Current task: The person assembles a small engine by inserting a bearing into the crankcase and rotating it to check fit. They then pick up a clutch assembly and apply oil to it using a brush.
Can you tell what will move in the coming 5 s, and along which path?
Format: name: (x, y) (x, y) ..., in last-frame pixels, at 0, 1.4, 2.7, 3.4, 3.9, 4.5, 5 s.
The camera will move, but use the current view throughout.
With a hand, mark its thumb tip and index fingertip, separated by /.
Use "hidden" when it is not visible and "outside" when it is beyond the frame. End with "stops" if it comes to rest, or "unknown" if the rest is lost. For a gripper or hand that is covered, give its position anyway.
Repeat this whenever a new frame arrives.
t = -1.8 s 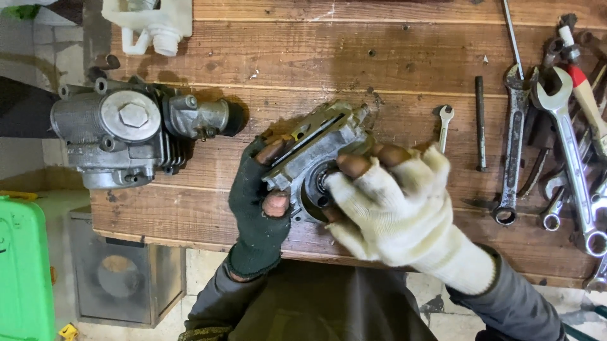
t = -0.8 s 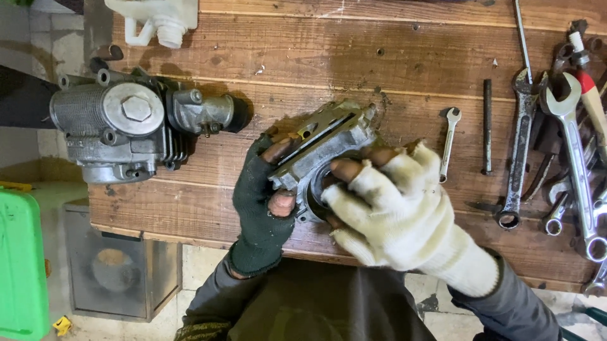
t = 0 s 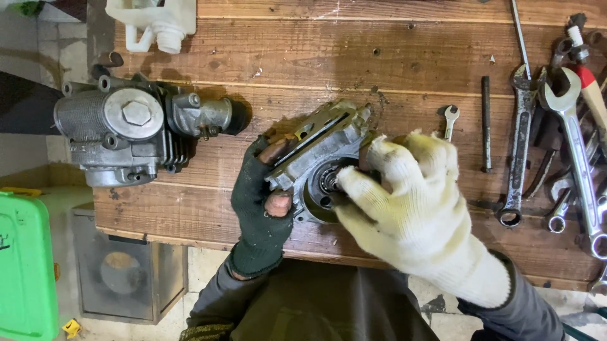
right hand: (341, 195)/(349, 176) (326, 229)/(343, 177) (352, 252)/(355, 201) (344, 241)/(352, 202) (349, 237)/(349, 185) (321, 215)/(336, 187) (319, 219)/(335, 182)

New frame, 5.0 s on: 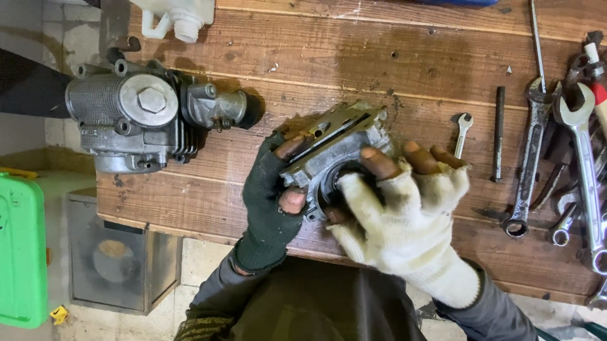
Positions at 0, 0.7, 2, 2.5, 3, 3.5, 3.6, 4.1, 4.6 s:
grey metal crankcase with bearing: (339, 163) (338, 163) (337, 163) (337, 162) (338, 163) (344, 163) (345, 164) (360, 164) (356, 157)
left hand: (297, 191)/(297, 141) (295, 192)/(299, 138) (296, 192)/(298, 141) (297, 192)/(299, 138) (298, 189)/(296, 139) (296, 191)/(299, 140) (299, 189)/(298, 140) (343, 184)/(337, 123) (322, 147)/(321, 109)
right hand: (328, 219)/(347, 183) (344, 209)/(364, 188) (330, 221)/(354, 182) (333, 230)/(347, 186) (344, 241)/(363, 183) (390, 225)/(405, 178) (396, 227)/(419, 176) (393, 235)/(416, 194) (378, 227)/(386, 202)

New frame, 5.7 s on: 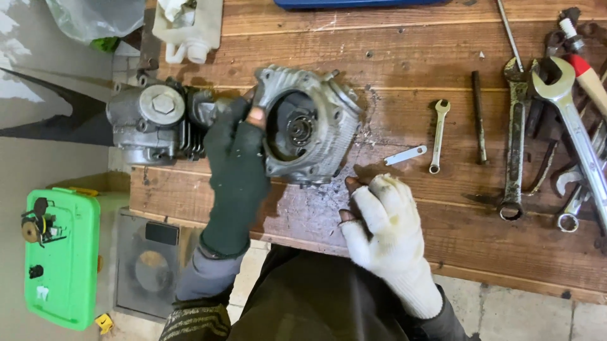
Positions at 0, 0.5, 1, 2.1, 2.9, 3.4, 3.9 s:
grey metal crankcase with bearing: (305, 126) (320, 139) (326, 138) (322, 111) (331, 133) (333, 130) (339, 118)
left hand: (256, 112)/(268, 109) (279, 127)/(266, 97) (289, 132)/(277, 106) (284, 146)/(277, 71) (354, 103)/(366, 90) (340, 100)/(355, 81) (323, 89)/(324, 60)
right hand: (350, 213)/(355, 189) (361, 209)/(378, 192) (366, 204)/(378, 189) (372, 205)/(376, 183) (377, 202)/(380, 177) (372, 204)/(374, 177) (385, 195)/(405, 162)

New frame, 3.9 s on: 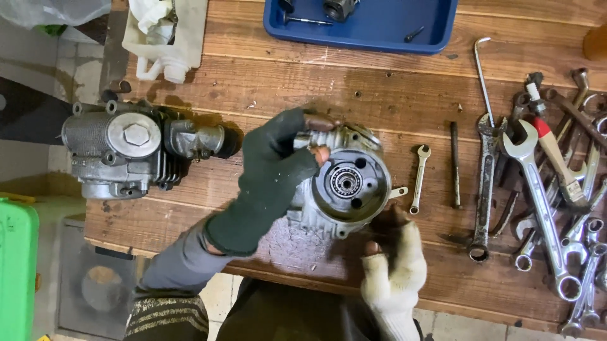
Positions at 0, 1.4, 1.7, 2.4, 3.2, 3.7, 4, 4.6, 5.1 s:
grey metal crankcase with bearing: (340, 180) (305, 170) (311, 155) (309, 157) (324, 159) (327, 158) (329, 152) stops
left hand: (324, 149)/(327, 121) (267, 169)/(247, 130) (277, 170)/(247, 135) (263, 169)/(232, 103) (318, 159)/(337, 106) (344, 162)/(340, 108) (329, 152)/(341, 102) (332, 147)/(343, 97) (325, 152)/(340, 99)
right hand: (374, 244)/(392, 210) (355, 225)/(386, 162) (409, 150)/(379, 117) (343, 166)/(383, 106) (347, 168)/(385, 112) (347, 169)/(383, 113) (349, 170)/(387, 111) (350, 170)/(384, 109) (347, 175)/(381, 114)

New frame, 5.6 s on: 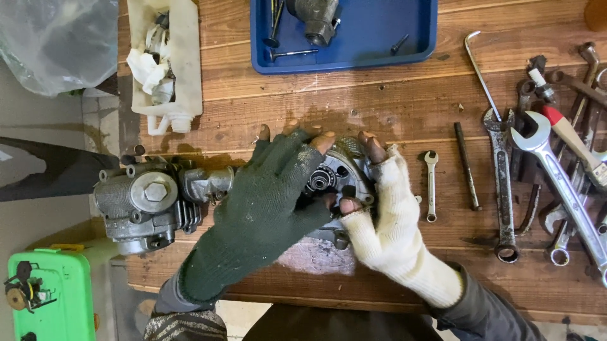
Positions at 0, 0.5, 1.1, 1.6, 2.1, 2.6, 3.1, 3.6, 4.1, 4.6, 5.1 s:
grey metal crankcase with bearing: (330, 189) (329, 186) (325, 189) (317, 181) (301, 224) (304, 239) (323, 243) stops
round metal clutch assembly: outside outside outside outside outside outside outside (372, 148) (363, 164) (330, 93) (289, 40)
left hand: (331, 191)/(329, 137) (306, 171)/(295, 111) (298, 191)/(291, 142) (289, 174)/(287, 133) (268, 228)/(278, 188) (292, 278)/(289, 249) (318, 293)/(320, 278) (280, 288)/(260, 200) (324, 133)/(377, 132) (268, 75)/(303, 6) outside
right hand: (348, 203)/(375, 142) (357, 194)/(393, 133) (352, 185)/(364, 121) (348, 165)/(366, 109) (340, 1)/outside outside (368, 10)/outside (367, 182)/(390, 96) (369, 220)/(417, 134) (590, 160)/(604, 112) (568, 161)/outside

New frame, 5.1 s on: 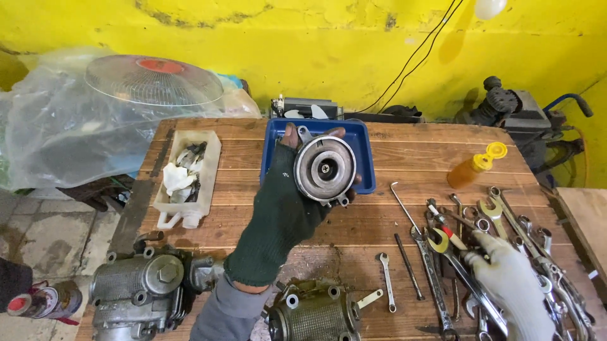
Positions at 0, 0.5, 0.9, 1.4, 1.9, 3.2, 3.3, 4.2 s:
round metal clutch assembly: (325, 169) (316, 170) (346, 192) (357, 202) (349, 192) (347, 193) (341, 189) (341, 185)
wooden brush with red tip: (462, 246) (492, 227) (540, 263) (456, 233) (403, 252) (441, 224) (439, 218) (425, 230)
left hand: (290, 130)/(346, 134) (284, 133)/(337, 136) (324, 147)/(369, 161) (345, 157)/(371, 188) (330, 159)/(351, 164) (325, 149)/(355, 158) (319, 147)/(342, 155) (319, 144)/(356, 152)
right hand: (465, 255)/(474, 229) (493, 258)/(493, 229) (534, 250)/(541, 231) (433, 214)/(459, 197) (385, 241)/(388, 211) (419, 216)/(470, 199) (417, 213)/(465, 196) (400, 223)/(429, 200)

